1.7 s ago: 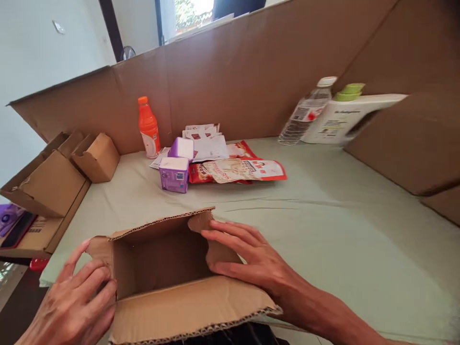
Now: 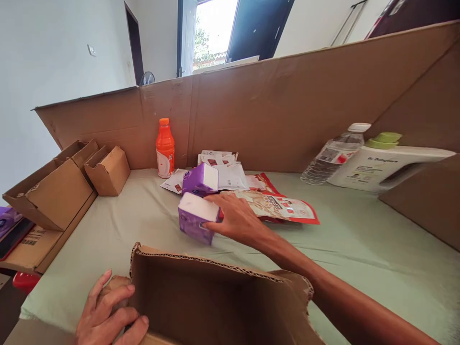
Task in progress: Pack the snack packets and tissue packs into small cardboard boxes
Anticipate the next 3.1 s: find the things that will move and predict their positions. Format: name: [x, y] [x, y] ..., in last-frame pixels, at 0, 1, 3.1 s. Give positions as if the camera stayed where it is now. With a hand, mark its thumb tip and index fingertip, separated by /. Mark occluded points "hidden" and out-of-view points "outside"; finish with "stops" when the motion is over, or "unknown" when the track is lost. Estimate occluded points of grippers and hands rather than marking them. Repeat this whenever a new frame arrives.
purple tissue pack: [199, 218] [260, 327] [173, 302]
open small cardboard box: [216, 302] outside outside
left hand: [131, 327]/[146, 322] [150, 334]/[173, 324] [150, 330]/[163, 285]
right hand: [207, 220]/[202, 202] [268, 315]/[239, 254] unknown

